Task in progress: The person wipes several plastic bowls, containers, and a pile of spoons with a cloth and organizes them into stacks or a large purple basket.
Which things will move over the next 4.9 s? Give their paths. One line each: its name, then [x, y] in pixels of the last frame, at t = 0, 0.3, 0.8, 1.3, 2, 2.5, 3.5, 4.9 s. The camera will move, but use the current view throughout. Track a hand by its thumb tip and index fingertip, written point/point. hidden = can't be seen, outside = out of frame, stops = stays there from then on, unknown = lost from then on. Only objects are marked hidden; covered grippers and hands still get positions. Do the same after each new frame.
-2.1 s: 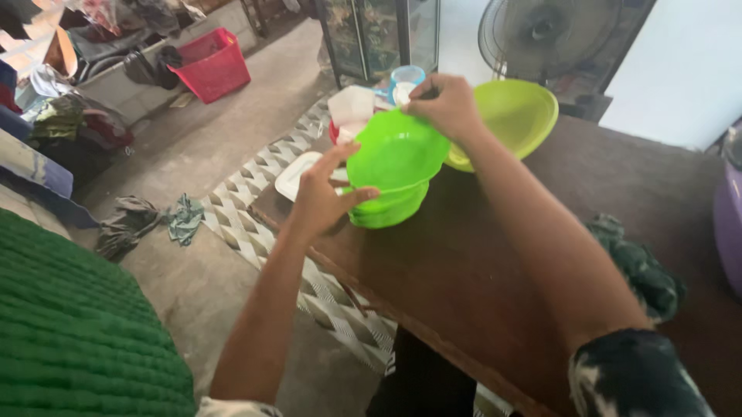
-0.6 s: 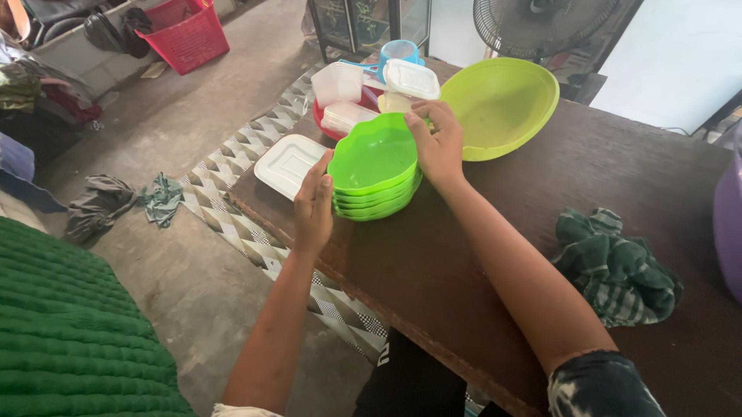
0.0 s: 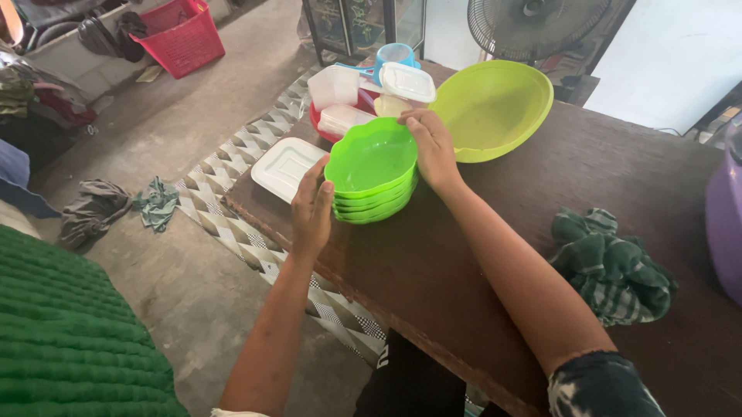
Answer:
green leaf-shaped bowl: [372, 159] [374, 158] [388, 156] stops
green leaf-shaped bowl: hidden hidden hidden outside outside outside [609, 152] [634, 168]
dark green checked cloth: [610, 269] [610, 269] [610, 269] [610, 269] [610, 269] [610, 269] [600, 259] [615, 234]
left hand: [327, 181]/[327, 157] [331, 184]/[327, 159] [398, 212]/[382, 168] [714, 262]/[737, 207] outside outside [556, 164]/[546, 137] [590, 189]/[580, 155]
right hand: [413, 123]/[403, 125] [414, 121]/[403, 122] [484, 151]/[470, 135] outside outside outside [586, 294]/[607, 237] [576, 245]/[567, 226]

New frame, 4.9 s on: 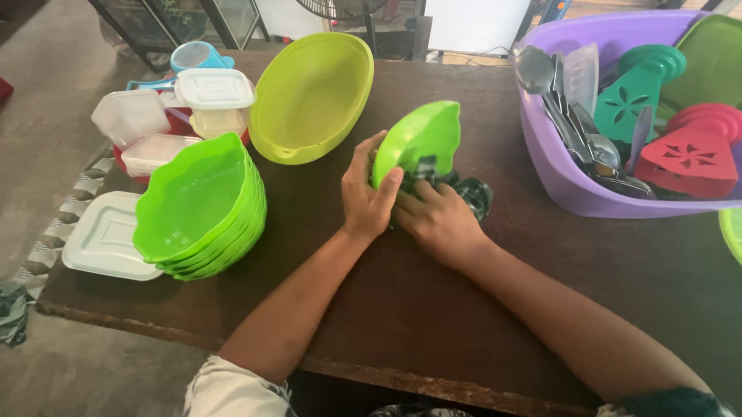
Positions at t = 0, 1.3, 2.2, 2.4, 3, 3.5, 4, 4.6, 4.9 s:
green leaf-shaped bowl: [417, 141] [442, 163] [421, 179] [424, 157] [438, 155] [360, 120] [401, 154] [407, 180] [386, 160]
dark green checked cloth: [450, 188] [442, 164] [453, 139] [446, 158] [466, 151] [407, 179] [454, 140] [450, 136] [420, 181]
left hand: [399, 166]/[382, 132] [419, 173]/[407, 133] [404, 163]/[401, 137] [401, 159]/[391, 129] [429, 186]/[404, 138] [330, 150]/[312, 112] [365, 140]/[379, 131] [392, 153]/[393, 160] [393, 171]/[403, 168]
right hand: [416, 216]/[402, 202] [434, 188]/[424, 164] [443, 170]/[431, 157] [428, 202]/[423, 188] [446, 173]/[448, 149] [427, 198]/[430, 186] [471, 162]/[460, 126] [464, 158]/[440, 145] [416, 205]/[439, 149]

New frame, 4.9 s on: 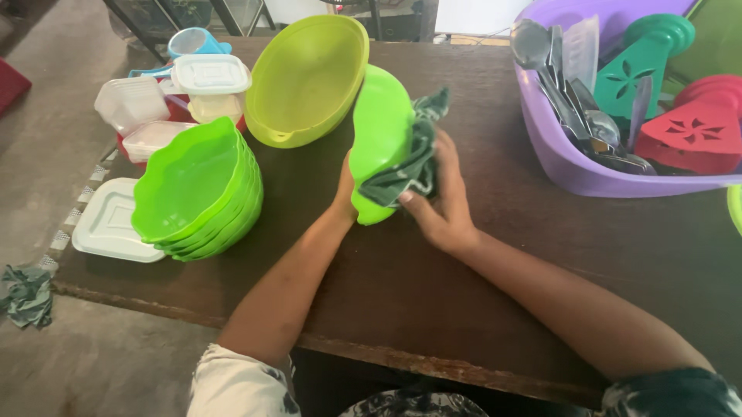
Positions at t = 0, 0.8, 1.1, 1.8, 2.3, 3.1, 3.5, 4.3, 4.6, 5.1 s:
green leaf-shaped bowl: [380, 141] [393, 135] [411, 154] [378, 150] [422, 171] [386, 127] [136, 143] [143, 181] [150, 179] [155, 174]
dark green checked cloth: [412, 160] [424, 200] [457, 153] [427, 184] [478, 100] [420, 186] stops
left hand: [389, 154]/[399, 151] [381, 134]/[392, 148] [405, 162]/[413, 168] [384, 155]/[393, 151] [408, 155]/[406, 160] [327, 127]/[325, 114] [54, 141]/[93, 137] [85, 160]/[111, 160] [80, 146]/[118, 149] [74, 147]/[119, 145]
right hand: [409, 186]/[432, 129] [428, 169]/[413, 155] [453, 145]/[455, 131] [419, 191]/[427, 167] [465, 123]/[475, 104] [440, 140]/[441, 94] [218, 133]/[202, 117] [189, 175]/[178, 164] [193, 174]/[187, 164] [203, 180]/[194, 167]

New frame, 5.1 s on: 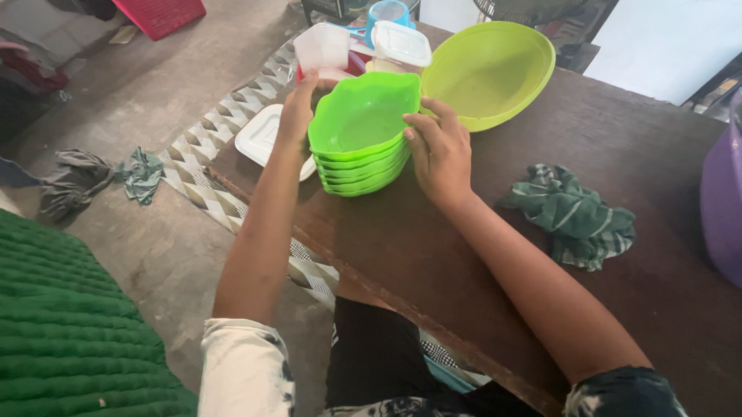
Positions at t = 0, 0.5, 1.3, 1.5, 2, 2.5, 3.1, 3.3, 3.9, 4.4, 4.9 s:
green leaf-shaped bowl: [365, 115] [363, 117] [364, 116] [363, 117] [364, 118] [366, 122] [367, 122] [371, 123] [378, 124] stops
stack of green bowls: [363, 171] [363, 171] [363, 172] [362, 173] [363, 175] [364, 178] [365, 180] [367, 182] [385, 175] stops
left hand: [312, 72]/[340, 83] [311, 82]/[339, 93] [299, 97]/[344, 97] [300, 101]/[342, 95] [303, 101]/[342, 96] [305, 103]/[343, 99] [304, 109]/[347, 104] [315, 111]/[353, 105] [238, 143]/[269, 104] [389, 222]/[415, 153] outside
right hand: [409, 133]/[409, 119] [388, 154]/[409, 115] [368, 174]/[428, 113] [364, 174]/[423, 114] [378, 169]/[420, 115] [385, 172]/[420, 118] [386, 158]/[423, 117] [385, 152]/[427, 118] [432, 177]/[470, 127] [547, 211]/[592, 152] outside

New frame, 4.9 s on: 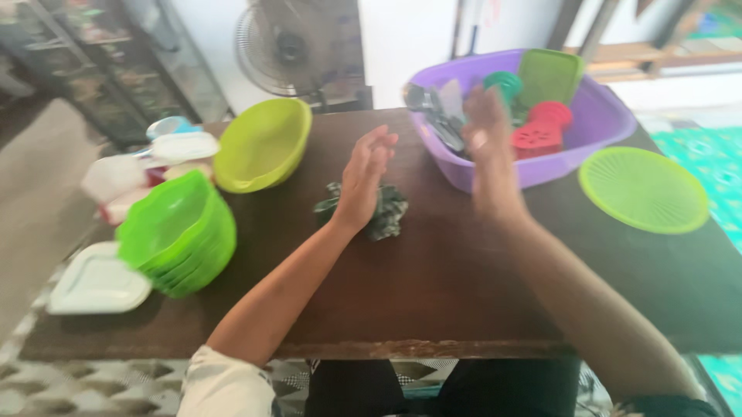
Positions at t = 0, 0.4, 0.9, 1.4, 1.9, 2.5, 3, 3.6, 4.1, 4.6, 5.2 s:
dark green checked cloth: [371, 210] [371, 210] [371, 210] [371, 210] [371, 210] [371, 210] [350, 207] [373, 185] [381, 182] [389, 178] [381, 184]
red plastic cutlery holder: [540, 130] [540, 130] [540, 130] [528, 137] [555, 106] [359, 149] [338, 152] [377, 169] stops
left hand: [379, 151]/[383, 130] [444, 131]/[422, 102] [425, 130]/[416, 98] [448, 136]/[435, 101] [484, 138]/[478, 100] [348, 165]/[325, 131] [327, 172]/[301, 144] [342, 195]/[338, 159] [341, 192]/[338, 156] [347, 196]/[340, 162] [348, 199]/[343, 162]
right hand: [479, 131]/[494, 82] [594, 108]/[608, 82] [551, 132]/[547, 133] [534, 149]/[540, 119] [598, 98]/[596, 88] [399, 149]/[398, 133] [355, 225]/[354, 197] [364, 195]/[353, 172] [363, 202]/[351, 175] [378, 184]/[371, 169] [371, 194]/[361, 181]

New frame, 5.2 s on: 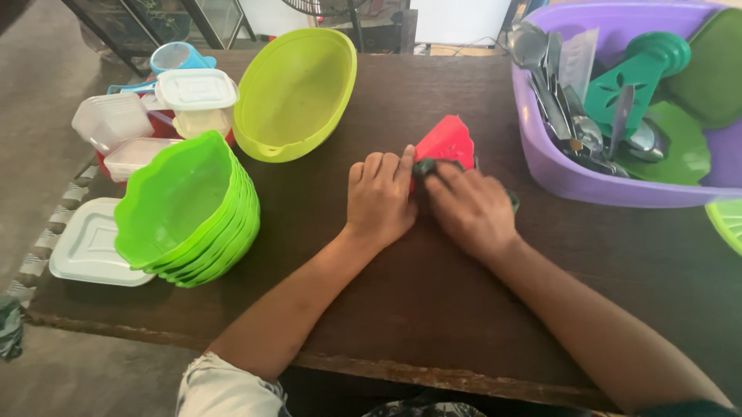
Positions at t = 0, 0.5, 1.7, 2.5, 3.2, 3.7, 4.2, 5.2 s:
dark green checked cloth: [446, 174] [466, 167] [439, 192] [445, 188] [442, 190] [427, 192] [437, 194] [459, 187]
red plastic cutlery holder: [442, 147] [417, 141] [426, 148] [437, 156] [427, 162] [410, 162] [406, 162] [382, 140]
left hand: [407, 195]/[411, 148] [408, 181]/[389, 133] [406, 179]/[400, 140] [415, 187]/[417, 155] [418, 196]/[430, 165] [403, 193]/[410, 175] [401, 183]/[412, 166] [375, 161]/[373, 137]
right hand: [441, 196]/[433, 179] [459, 175]/[479, 143] [432, 209]/[439, 175] [446, 193]/[455, 174] [435, 203]/[445, 177] [430, 203]/[437, 179] [443, 193]/[452, 170] [455, 178]/[462, 176]

